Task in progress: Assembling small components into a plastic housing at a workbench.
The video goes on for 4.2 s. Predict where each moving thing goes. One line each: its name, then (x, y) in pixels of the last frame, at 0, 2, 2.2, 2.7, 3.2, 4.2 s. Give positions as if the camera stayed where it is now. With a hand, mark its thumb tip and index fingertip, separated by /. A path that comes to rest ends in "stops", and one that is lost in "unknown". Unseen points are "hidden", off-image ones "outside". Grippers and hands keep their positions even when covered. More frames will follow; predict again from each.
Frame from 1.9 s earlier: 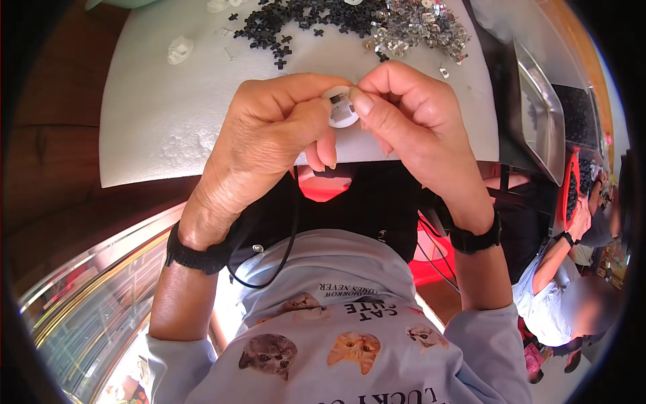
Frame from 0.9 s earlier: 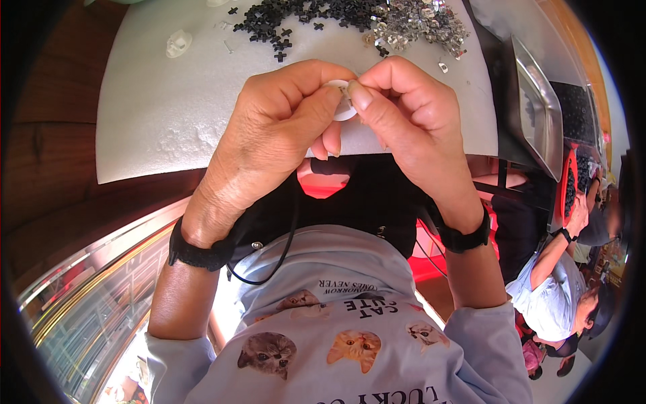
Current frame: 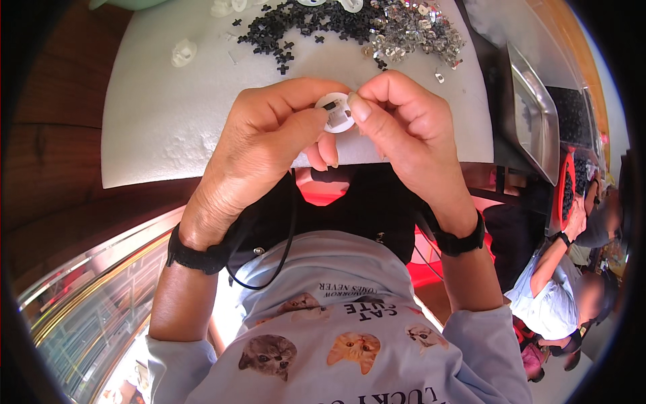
white round plastic housing: hidden hidden outside (328, 76) (323, 86) (324, 95)
left hand: (325, 109)/(351, 102) (329, 103)/(349, 95) (330, 103)/(349, 95) (293, 64)/(325, 61) (314, 90)/(330, 62) (298, 69)/(335, 82)
right hand: (359, 103)/(361, 113) (355, 10)/outside (348, 6)/outside (344, 92)/(339, 52) (436, 69)/(433, 45) (431, 77)/(432, 73)

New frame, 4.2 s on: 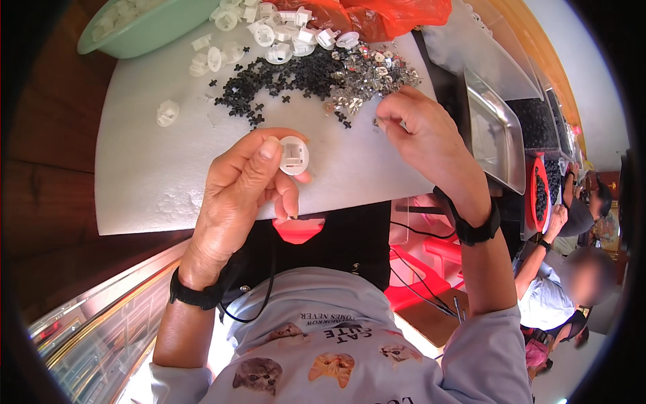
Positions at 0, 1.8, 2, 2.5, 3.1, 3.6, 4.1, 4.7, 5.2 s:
white round plastic housing: (293, 156) (294, 162) (293, 165) (298, 168) (299, 162) (300, 156) (298, 157) (298, 164) (296, 155)
small silver metal clip: (376, 122) (298, 163) (297, 167) (301, 169) (300, 164) hidden hidden hidden hidden
left hand: (269, 137)/(302, 141) (274, 133)/(305, 156) (276, 134)/(304, 156) (282, 141)/(307, 161) (277, 139)/(308, 154) (290, 144)/(307, 142) (290, 143)/(306, 141) (287, 148)/(307, 155) (281, 143)/(305, 144)
right hand: (389, 120)/(390, 117) (316, 160)/(314, 158) (318, 168)/(313, 165) (329, 170)/(315, 166) (331, 177)/(312, 166) (310, 163)/(309, 160) (307, 163)/(306, 165) (312, 162)/(311, 166) (313, 95)/(299, 86)

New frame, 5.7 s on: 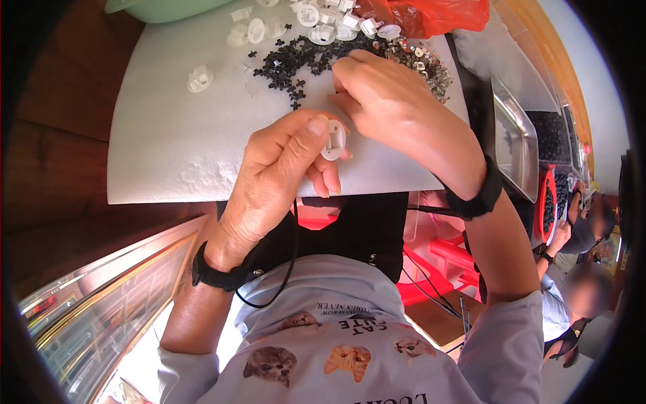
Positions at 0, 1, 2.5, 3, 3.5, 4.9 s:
white round plastic housing: (332, 139) (312, 124) (321, 134) (324, 133) (325, 134) (337, 146)
black cross-shaped piece: hidden hidden (322, 125) hidden hidden (336, 139)
left hand: (321, 119)/(342, 132) (281, 95)/(326, 113) (298, 86)/(320, 156) (300, 85)/(320, 159) (303, 91)/(329, 137) (326, 143)/(346, 136)
right hand: (350, 93)/(352, 88) (358, 112)/(358, 108) (335, 118)/(340, 121) (330, 117)/(336, 114) (322, 121)/(325, 123) (354, 139)/(365, 146)

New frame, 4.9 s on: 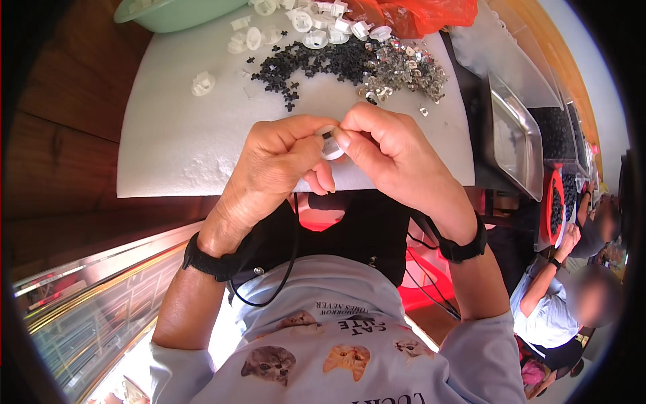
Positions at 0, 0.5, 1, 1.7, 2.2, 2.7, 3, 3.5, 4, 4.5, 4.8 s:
white round plastic housing: hidden hidden hidden hidden (297, 28) (327, 93) (323, 109) (325, 113) (321, 124) (320, 117) (316, 117)
left hand: (318, 140)/(339, 134) (323, 134)/(338, 143) (325, 133)/(337, 125) (325, 138)/(341, 130) (329, 138)/(344, 132) (320, 122)/(318, 86) (311, 120)/(325, 98) (323, 131)/(322, 116) (309, 119)/(316, 102) (313, 122)/(327, 105) (299, 115)/(324, 106)
right hand: (345, 136)/(356, 142) (339, 139)/(345, 149) (545, 61)/(536, 50) (335, 26)/(329, 11) (301, 20)/(311, 18) (330, 79)/(341, 90) (340, 97)/(341, 113) (322, 111)/(338, 109) (336, 135)/(330, 86) (443, 113)/(441, 108) (431, 107)/(436, 107)

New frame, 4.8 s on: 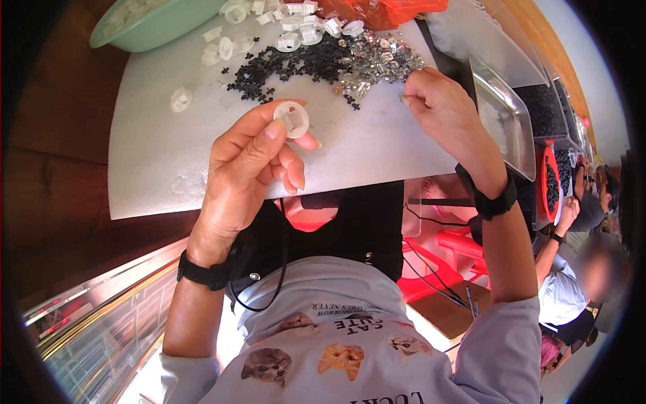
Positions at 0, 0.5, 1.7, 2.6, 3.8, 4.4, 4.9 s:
small silver metal clip: (403, 98) (379, 102) (292, 134) (291, 127) hidden hidden hidden
right hand: (411, 97)/(416, 95) (392, 103)/(399, 104) (308, 137)/(311, 132) (323, 154)/(307, 132) (292, 126)/(297, 133) (297, 126)/(290, 136) (295, 129)/(287, 135)

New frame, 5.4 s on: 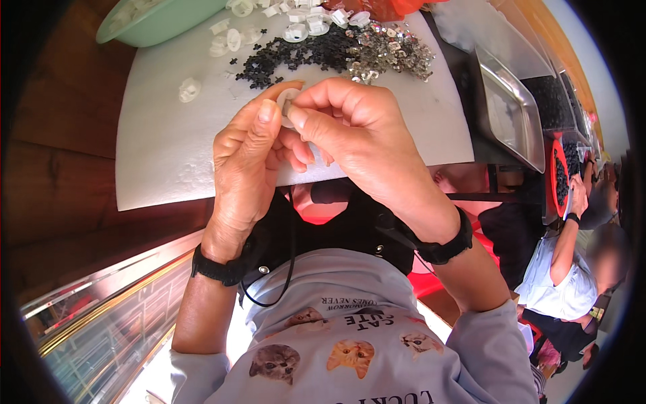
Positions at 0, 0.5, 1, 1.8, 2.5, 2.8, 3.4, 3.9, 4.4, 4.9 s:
left hand: (266, 100)/(295, 88) (262, 102)/(293, 89) (249, 96)/(289, 87) (258, 96)/(295, 90) (256, 98)/(293, 90) unknown
right hand: (297, 114)/(292, 125) (305, 101)/(302, 108) (360, 61)/(344, 55) (379, 89)/(377, 86) (375, 100)/(374, 95) (375, 104)/(377, 97) (374, 105)/(374, 102) (374, 107)/(375, 105) (307, 94)/(312, 100) (306, 91)/(307, 92)

